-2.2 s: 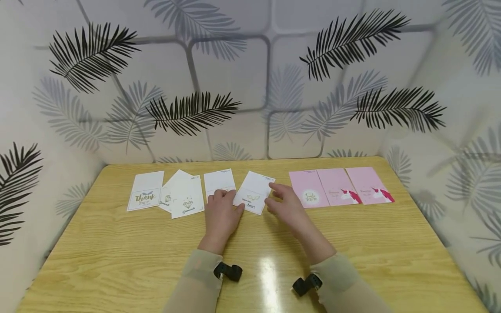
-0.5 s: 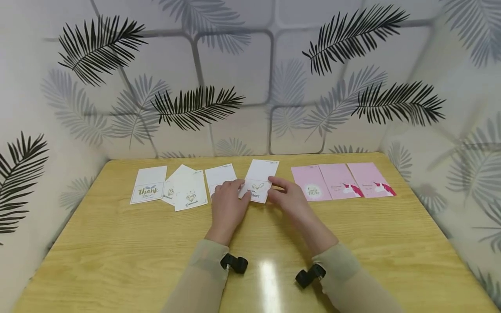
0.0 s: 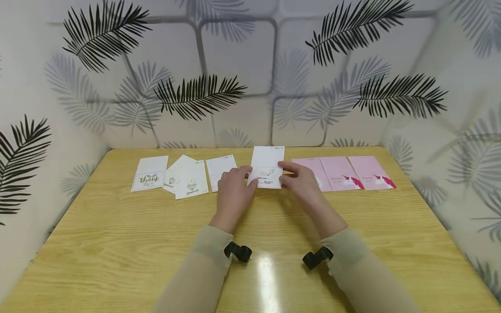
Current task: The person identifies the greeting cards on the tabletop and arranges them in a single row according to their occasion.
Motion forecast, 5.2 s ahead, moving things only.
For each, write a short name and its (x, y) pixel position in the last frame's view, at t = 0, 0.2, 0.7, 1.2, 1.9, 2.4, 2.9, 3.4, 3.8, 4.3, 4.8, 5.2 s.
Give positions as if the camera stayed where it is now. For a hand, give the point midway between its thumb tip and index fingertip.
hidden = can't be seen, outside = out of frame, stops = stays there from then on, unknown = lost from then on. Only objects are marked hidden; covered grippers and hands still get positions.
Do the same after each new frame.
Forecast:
white greeting card with gold heart design: (266, 167) (269, 165) (279, 168) (280, 172) stops
left hand: (256, 173) (259, 174) (268, 175) (271, 180) (272, 183) (273, 183) (272, 184) (272, 185) (273, 185) (273, 183) (255, 173) (226, 172)
right hand: (278, 169) (283, 168) (292, 172) (291, 181) (289, 184) (288, 186) (288, 185) (288, 185) (288, 185) (289, 182) (284, 174) (269, 171)

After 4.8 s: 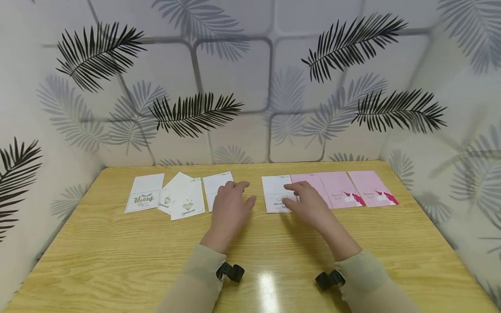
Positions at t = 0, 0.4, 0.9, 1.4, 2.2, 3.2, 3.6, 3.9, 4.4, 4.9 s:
white greeting card with gold heart design: (217, 187) (217, 187) (217, 187) (217, 187) (219, 191) (221, 191) (222, 188) (224, 187) (230, 182) (244, 181)
left hand: (253, 189) (224, 188) (211, 191) (214, 195) (215, 198) (215, 198) (215, 198) (216, 196) (220, 190) (234, 186)
right hand: (282, 190) (267, 187) (249, 188) (240, 189) (235, 190) (237, 188) (237, 188) (236, 190) (243, 185) (259, 184)

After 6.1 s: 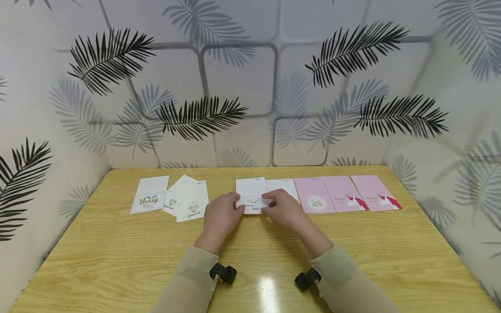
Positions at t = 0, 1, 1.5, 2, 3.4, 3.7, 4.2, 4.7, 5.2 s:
left hand: (243, 199) (243, 201) (243, 202) (244, 202) (185, 200) (186, 203) (185, 205) unknown
right hand: (262, 200) (261, 203) (260, 206) (259, 206) (223, 201) (213, 201) (208, 199) stops

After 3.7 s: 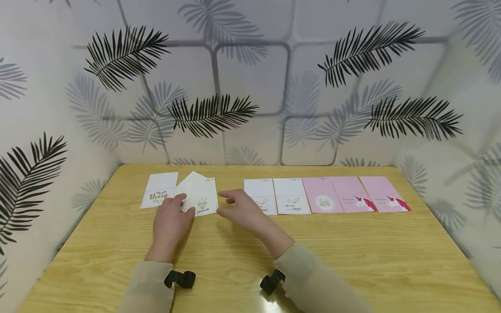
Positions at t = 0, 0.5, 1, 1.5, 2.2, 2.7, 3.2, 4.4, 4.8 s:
cream greeting card with gold diamond design: (201, 197) (201, 197) (201, 196) (202, 196) (205, 192) (209, 187) (224, 181) (228, 193) (229, 195)
right hand: (222, 198) (217, 196) (214, 193) (218, 193) (219, 195) (224, 188) (241, 186) (240, 200) (240, 203)

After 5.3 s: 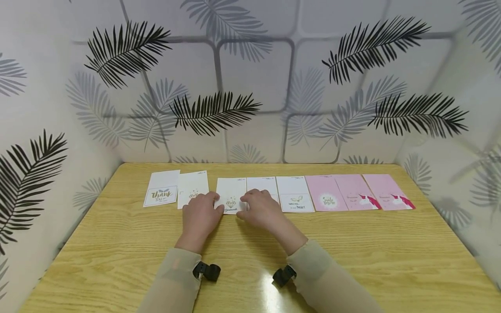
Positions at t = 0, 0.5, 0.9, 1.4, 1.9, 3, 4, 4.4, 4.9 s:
left hand: (223, 199) (223, 200) (223, 200) (219, 195) (188, 189) (187, 196) stops
right hand: (241, 204) (239, 209) (240, 209) (240, 202) (229, 191) (203, 192) stops

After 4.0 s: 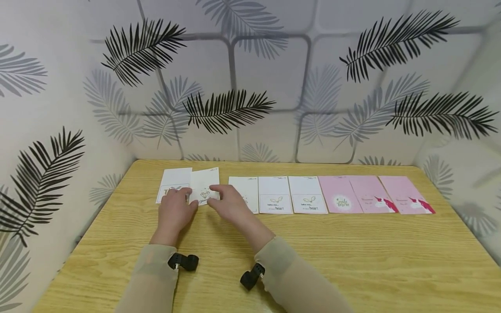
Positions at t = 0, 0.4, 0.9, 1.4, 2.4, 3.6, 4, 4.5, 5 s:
cream greeting card with gold diamond design: (204, 187) (204, 185) (203, 183) (210, 175) (213, 183) (211, 193) stops
left hand: (198, 194) (199, 194) (199, 192) (202, 184) (203, 189) (200, 197) stops
right hand: (214, 190) (215, 188) (214, 190) (222, 184) (227, 191) (221, 199) (222, 199) (221, 198) (215, 206)

